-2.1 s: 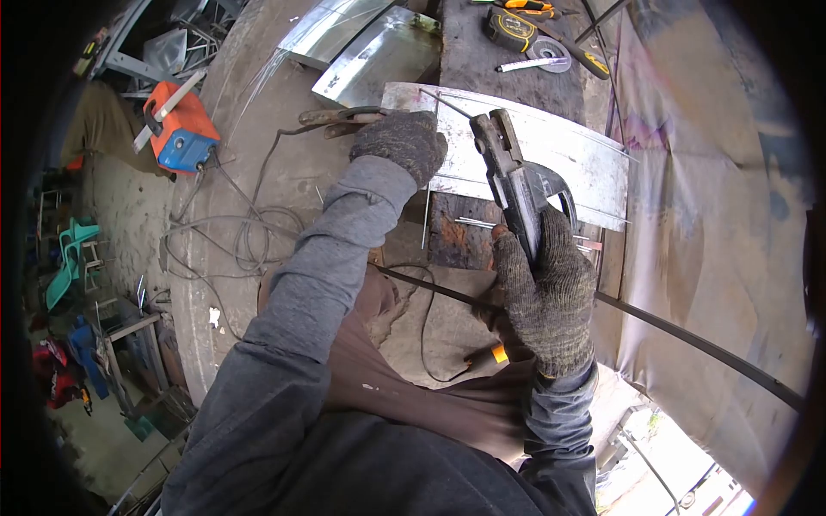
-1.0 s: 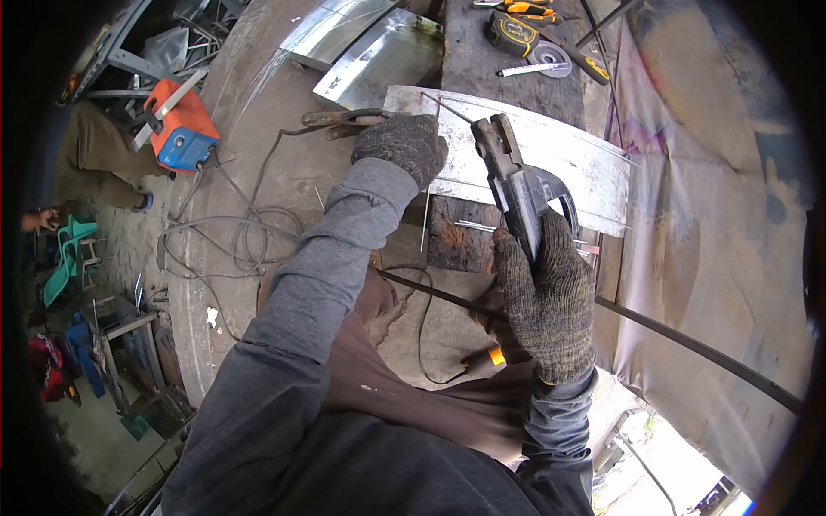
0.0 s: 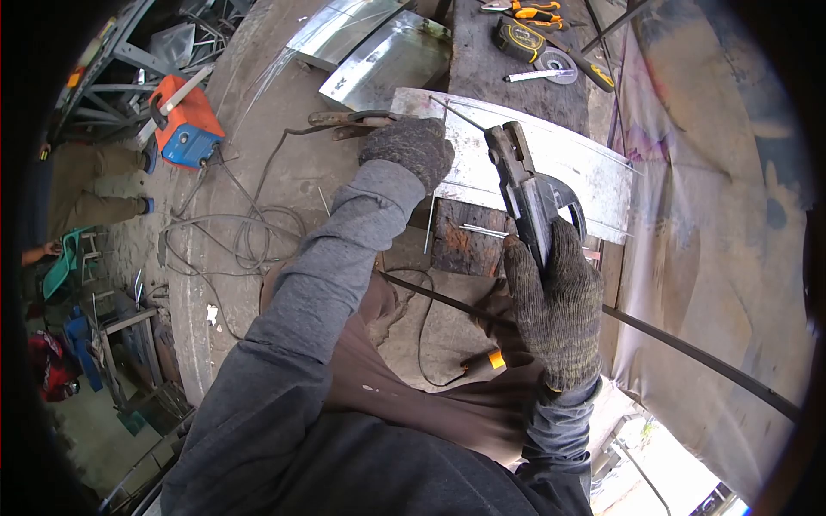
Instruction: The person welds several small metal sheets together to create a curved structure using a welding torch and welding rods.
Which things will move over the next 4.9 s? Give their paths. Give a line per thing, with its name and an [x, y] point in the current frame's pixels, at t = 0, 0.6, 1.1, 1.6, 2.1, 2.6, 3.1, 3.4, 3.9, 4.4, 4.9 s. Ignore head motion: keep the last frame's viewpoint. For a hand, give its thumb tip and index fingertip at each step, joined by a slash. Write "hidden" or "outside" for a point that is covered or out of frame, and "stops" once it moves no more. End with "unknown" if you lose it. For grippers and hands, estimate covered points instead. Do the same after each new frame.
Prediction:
black electrode holder with welding rod: [524, 195] [517, 195] [521, 192] [672, 301] [686, 289] [629, 239] [567, 223] [561, 220] [557, 217] stops
right hand: [515, 252]/[550, 223] [508, 253]/[544, 221] [515, 265]/[554, 226] [652, 329]/[658, 320] [656, 312]/[658, 311] [599, 282]/[606, 270] [539, 269]/[548, 263] [533, 270]/[542, 265] stops

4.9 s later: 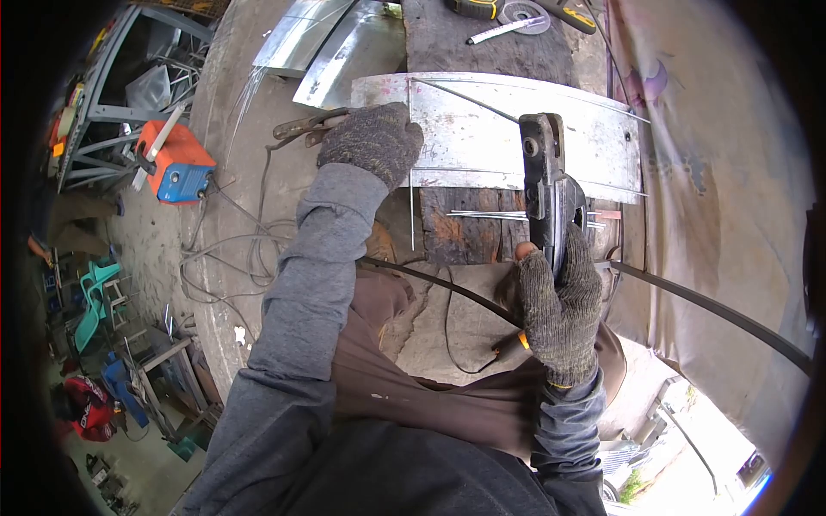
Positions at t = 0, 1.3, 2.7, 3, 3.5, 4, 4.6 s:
black electrode holder with welding rod: [546, 187] [567, 197] [573, 198] [576, 199] [583, 201] [579, 198] [565, 200]
short straight metal rod: [410, 173] [411, 177] [414, 187] [414, 189] [405, 93] [405, 93] [412, 181]
right hand: [522, 250]/[534, 243] [537, 254]/[549, 239] [537, 257]/[549, 232] [539, 259]/[552, 230] [551, 251]/[563, 221] [549, 247]/[559, 221] [533, 254]/[552, 233]

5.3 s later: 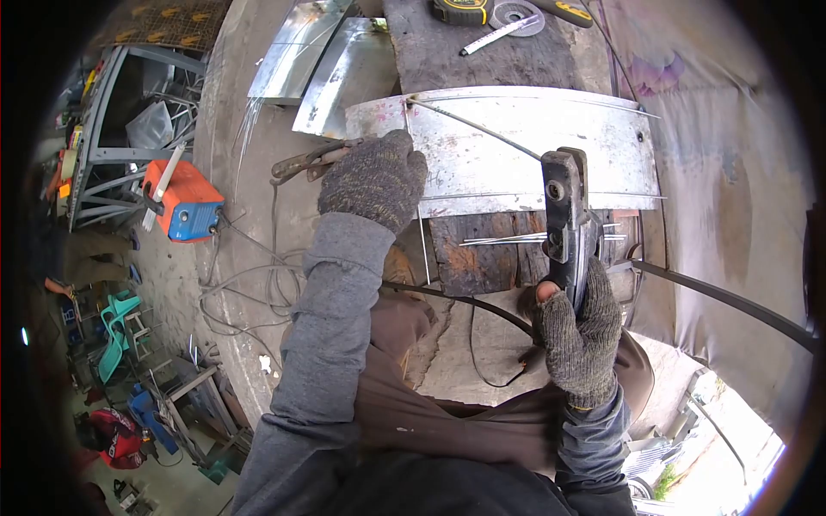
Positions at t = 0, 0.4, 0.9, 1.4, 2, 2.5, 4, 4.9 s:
black electrode holder with welding rod: [568, 222] [567, 222] [576, 222] [568, 223] [565, 222] [578, 220] [579, 220] [644, 207]
short straight metal rod: [419, 210] [419, 211] [419, 213] [418, 212] [417, 212] [418, 212] [418, 212] [414, 194]
right hand: [541, 288]/[554, 269] [539, 288]/[554, 268] [544, 286]/[559, 268] [540, 288]/[553, 272] [537, 289]/[553, 268] [544, 284]/[557, 272] [548, 285]/[561, 270] [608, 262]/[602, 238]

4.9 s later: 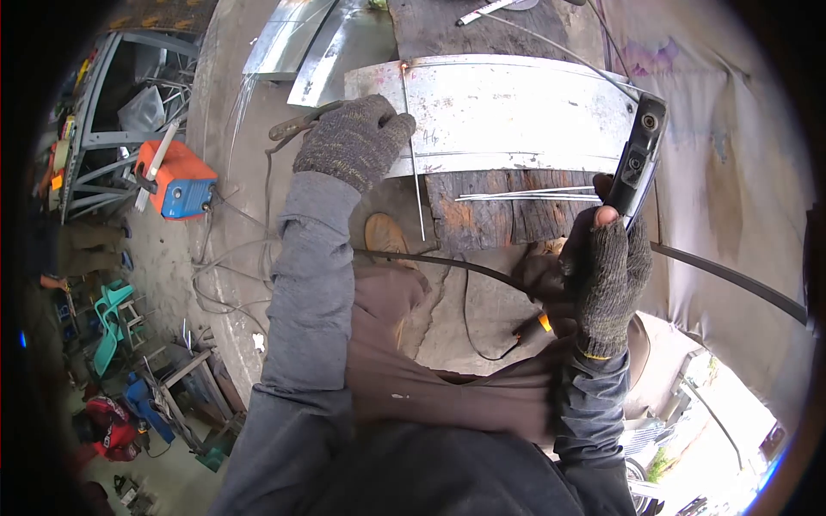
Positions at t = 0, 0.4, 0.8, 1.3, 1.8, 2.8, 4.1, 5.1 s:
black electrode holder with welding rod: [636, 159] [667, 164] [667, 160] [665, 160] [663, 158] [656, 147] [487, 117] [260, 171]
long curved metal rod: [525, 154] [525, 154] [525, 154] [525, 154] [541, 168] [564, 180] [564, 180] [533, 170]
left hand: [399, 124]/[385, 122] [426, 161]/[395, 153] [421, 169]/[397, 149] [415, 163]/[395, 146] [471, 156]/[465, 135] [410, 201]/[397, 192] [500, 210]/[526, 191] [364, 231]/[344, 218]
right hand: [604, 207]/[596, 190] [643, 200]/[621, 177] [643, 199]/[619, 178] [640, 198]/[619, 176] [640, 195]/[618, 178] [620, 196]/[613, 187] [498, 222]/[499, 156] [635, 201]/[632, 186]

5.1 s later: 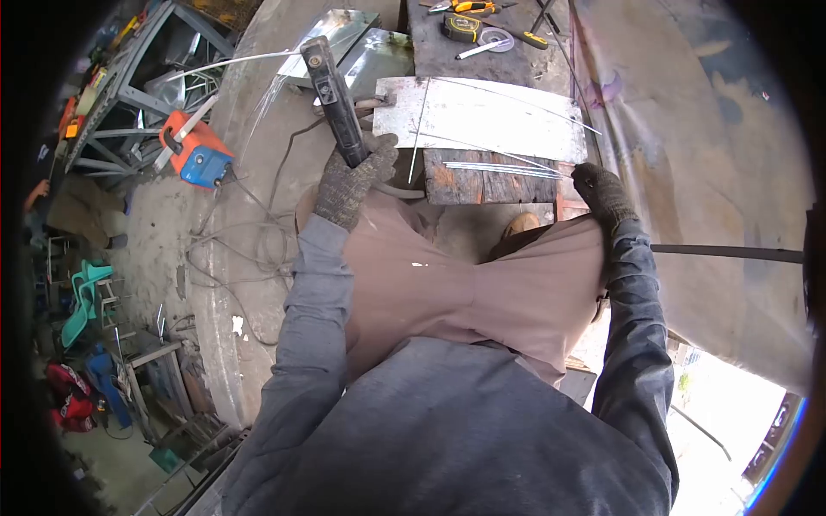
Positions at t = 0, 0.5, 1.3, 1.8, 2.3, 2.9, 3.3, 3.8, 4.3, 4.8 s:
black electrode holder with welding rod: [336, 103] [373, 103] [357, 105] [351, 102] [356, 102] [356, 102] [360, 101] stops
short straight metal rod: [418, 132] [418, 132] [419, 128] [428, 105] [428, 108] [428, 108] [428, 108] [423, 108] [423, 91] [424, 91]
long curved metal rod: [519, 99] [519, 99] [518, 95] [522, 75] [519, 79] [519, 79] [519, 79] [517, 77] [517, 68] [515, 66]
long curved metal rod: [498, 152] [493, 133] [500, 114] [500, 114] [501, 124] [506, 142] [504, 143] [489, 139] stops
left hand: [390, 152]/[376, 147] [407, 161]/[400, 152] [404, 160]/[402, 152] [401, 155]/[401, 149] [400, 152]/[399, 145] [400, 153]/[399, 143] [405, 158]/[402, 146] stops
right hand: [577, 180]/[576, 171] [575, 156]/[576, 149] [529, 99]/[531, 91] [518, 95]/[518, 86] [501, 126]/[505, 119] [508, 144]/[509, 137] [503, 129]/[503, 120] [510, 74]/[512, 67] [511, 65]/[516, 67] [512, 63]/[513, 58]

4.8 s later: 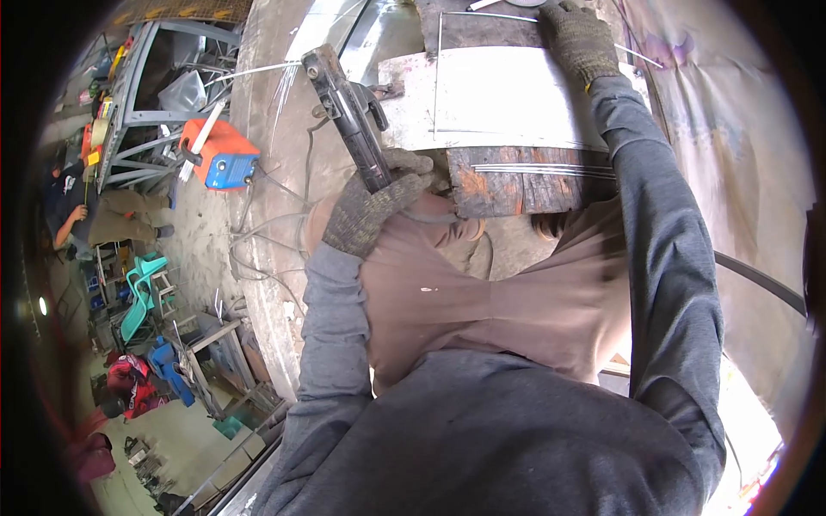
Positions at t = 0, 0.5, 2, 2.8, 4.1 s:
black electrode holder with welding rod: [348, 119] [347, 118] [347, 119] [346, 119] [658, 269]
short straight metal rod: [436, 72] [434, 72] [431, 70] [432, 70] [394, 106]
long curved metal rod: [555, 26] [551, 20] [548, 17] [547, 17] [492, 55]
left hand: [418, 185]/[417, 160] [418, 186]/[419, 160] [416, 186]/[419, 162] [417, 187]/[417, 162] [588, 316]/[612, 276]
right hand: [550, 22]/[551, 14] [546, 16]/[548, 11] [544, 13]/[547, 7] [545, 14]/[546, 7] [588, 295]/[600, 259]

